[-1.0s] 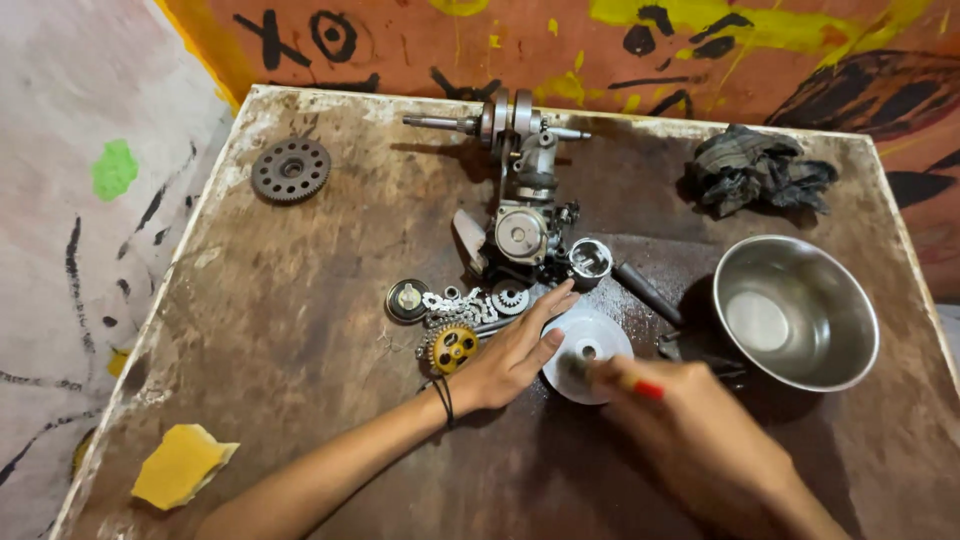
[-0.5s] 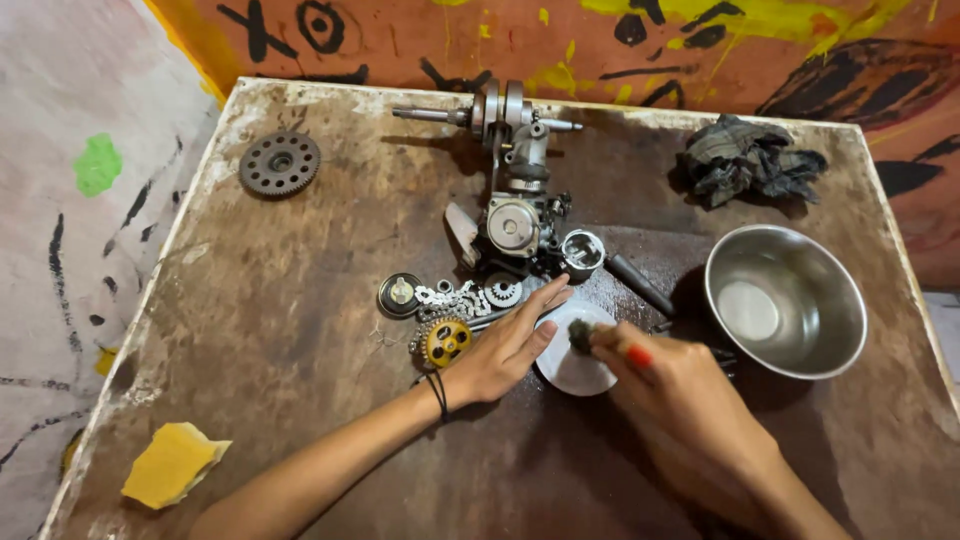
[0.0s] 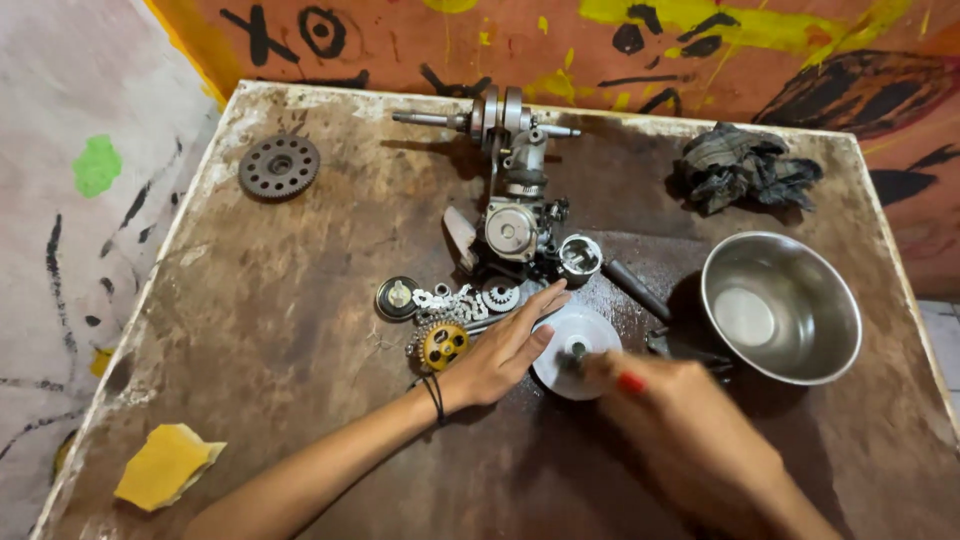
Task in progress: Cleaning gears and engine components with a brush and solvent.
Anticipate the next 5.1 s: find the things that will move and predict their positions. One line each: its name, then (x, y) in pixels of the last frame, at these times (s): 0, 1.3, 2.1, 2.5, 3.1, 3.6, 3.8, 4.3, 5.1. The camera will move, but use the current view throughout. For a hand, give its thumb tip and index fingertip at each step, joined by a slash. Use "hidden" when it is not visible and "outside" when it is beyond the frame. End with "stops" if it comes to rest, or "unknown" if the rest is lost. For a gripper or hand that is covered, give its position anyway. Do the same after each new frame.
yellow paintbrush with red tip: (605, 372) (651, 327) (635, 354) (645, 336) (641, 332) (636, 358) (639, 326) (636, 346) (632, 347)
right hand: (599, 407)/(587, 384) (643, 341)/(638, 333) (630, 376)/(616, 365) (633, 363)/(622, 355) (630, 365)/(617, 341) (625, 367)/(613, 354) (630, 356)/(622, 343) (628, 366)/(616, 358) (623, 360)/(614, 342)

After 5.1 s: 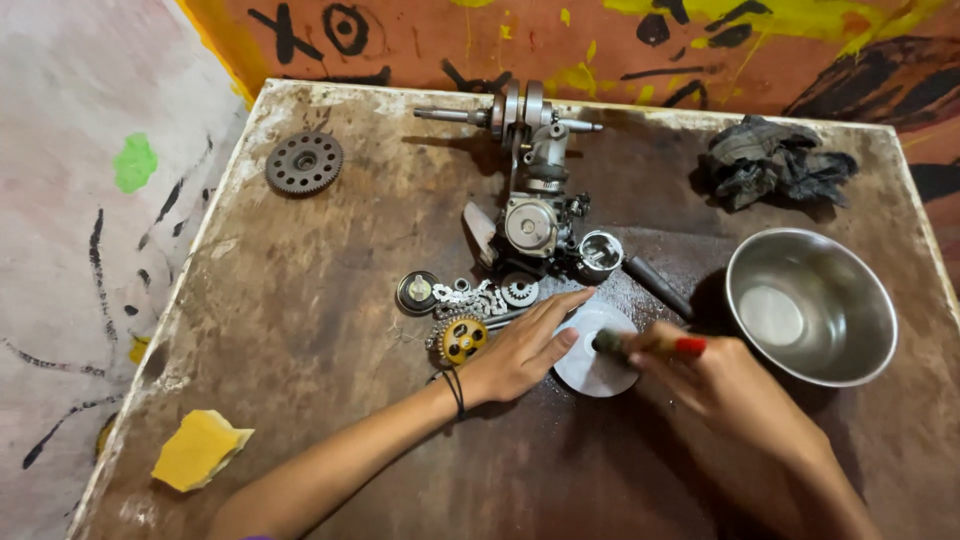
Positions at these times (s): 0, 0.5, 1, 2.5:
yellow paintbrush with red tip: (650, 343) (626, 341) (608, 394) (643, 387)
left hand: (572, 331)/(586, 287) (573, 333)/(589, 288) (567, 330)/(586, 282) (568, 326)/(577, 269)
right hand: (640, 356)/(631, 339) (633, 373)/(607, 335) (599, 400)/(586, 373) (620, 381)/(613, 368)

